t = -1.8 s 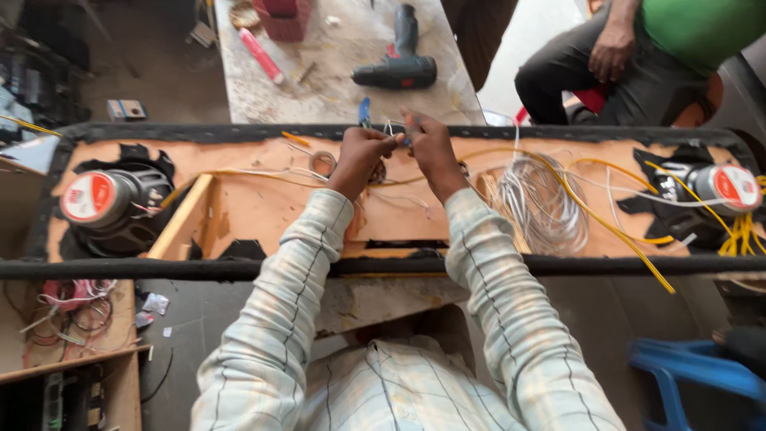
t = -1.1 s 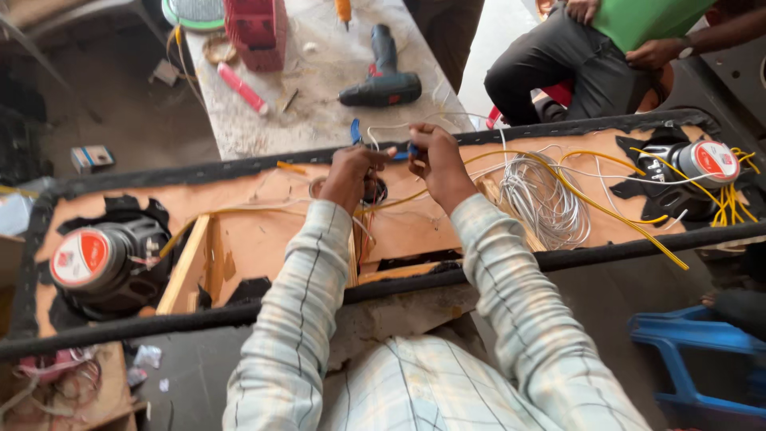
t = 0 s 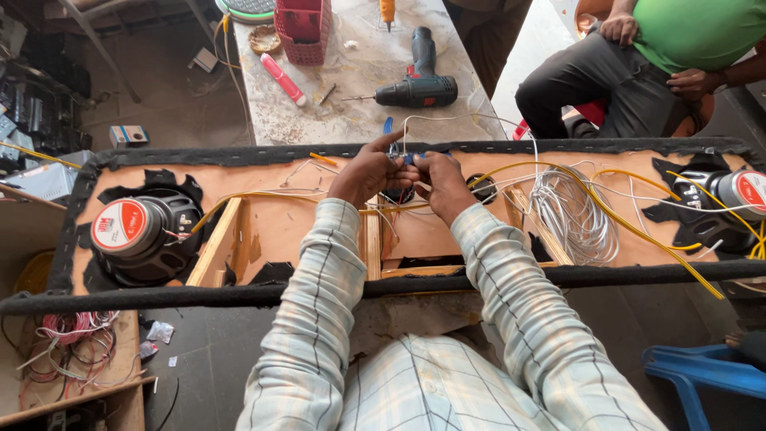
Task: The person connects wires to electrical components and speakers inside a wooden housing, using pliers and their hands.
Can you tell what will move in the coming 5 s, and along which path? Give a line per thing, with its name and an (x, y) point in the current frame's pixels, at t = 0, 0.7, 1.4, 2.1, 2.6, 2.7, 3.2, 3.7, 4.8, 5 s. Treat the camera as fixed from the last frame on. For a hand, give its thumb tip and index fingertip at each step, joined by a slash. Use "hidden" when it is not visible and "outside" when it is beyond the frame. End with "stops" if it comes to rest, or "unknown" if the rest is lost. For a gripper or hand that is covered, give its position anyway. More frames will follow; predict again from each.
white wire with a coiled end: (405, 134) (410, 135) (406, 133) (405, 145) (410, 146) (411, 148) (411, 153) (417, 144) (412, 136) (409, 136)
left hand: (400, 161)/(404, 130) (410, 164)/(414, 128) (392, 167)/(395, 125) (407, 159)/(405, 163) (414, 164)/(403, 167) (413, 164)/(404, 166) (407, 167)/(414, 169) (406, 175)/(419, 145) (409, 168)/(405, 129) (407, 164)/(397, 125)
right hand: (416, 158)/(421, 155) (405, 158)/(430, 140) (396, 160)/(414, 143) (410, 161)/(414, 158) (421, 164)/(419, 161) (419, 165)/(415, 164) (419, 172)/(416, 173) (412, 162)/(421, 158) (406, 164)/(425, 140) (407, 150)/(437, 131)

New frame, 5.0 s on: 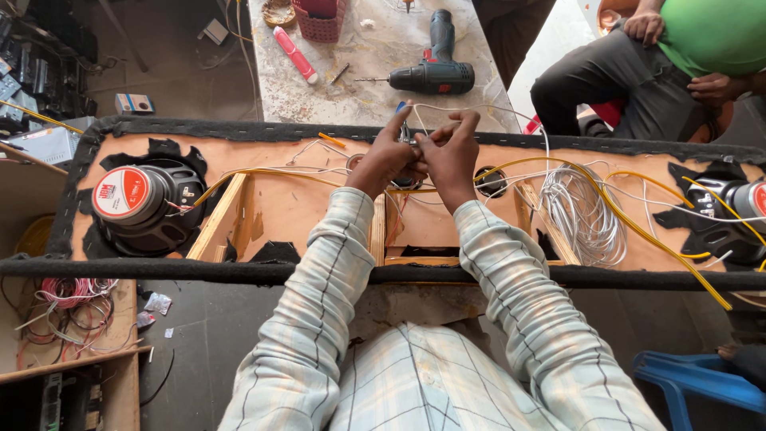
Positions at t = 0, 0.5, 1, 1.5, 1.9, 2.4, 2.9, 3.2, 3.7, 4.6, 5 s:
white wire with a coiled end: (421, 121) (427, 125) (431, 132) (424, 129) (425, 129) (423, 130) (424, 129) (430, 135) (428, 143) (428, 129) (423, 126)
blue electrical tape roll: hidden hidden hidden hidden hidden hidden hidden hidden hidden (402, 150) (375, 120)
left hand: (417, 150)/(410, 110) (421, 147)/(429, 135) (417, 158)/(434, 135) (421, 154)/(425, 119) (419, 166)/(425, 122) (421, 160)/(418, 120) (421, 162)/(421, 129) (375, 131)/(375, 124) (362, 159)/(358, 153) (409, 164)/(404, 126) (379, 128)/(369, 119)
right hand: (418, 135)/(451, 118) (423, 132)/(443, 116) (426, 146)/(444, 131) (422, 146)/(440, 130) (420, 147)/(444, 128) (416, 151)/(441, 126) (426, 137)/(449, 123) (432, 146)/(448, 131) (427, 154)/(446, 136) (414, 129)/(428, 116) (404, 125)/(418, 113)

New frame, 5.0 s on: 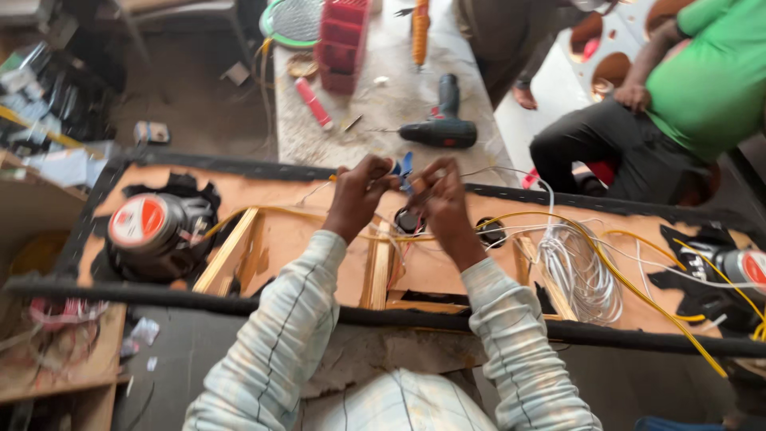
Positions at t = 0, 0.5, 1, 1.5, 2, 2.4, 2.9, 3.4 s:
blue electrical tape roll: (393, 169) (402, 222) (366, 198) (334, 176) (345, 173) (341, 169) (343, 167) (332, 179)
thin white wire lead: (314, 208) (314, 202) (314, 196) (314, 190) (319, 185) (319, 187) (326, 178) (320, 196)
left hand: (396, 177)/(387, 168) (396, 204)/(391, 191) (317, 148)/(315, 151) (312, 203)/(308, 188) (315, 183)/(311, 179) (311, 177)/(310, 180) (319, 187)/(322, 180) (316, 204)/(320, 193)
right hand: (419, 175)/(432, 165) (393, 206)/(392, 215) (326, 217)/(330, 228) (333, 188)/(334, 173) (328, 183)/(343, 174) (331, 188)/(339, 172) (332, 179)/(337, 166) (327, 189)/(332, 178)

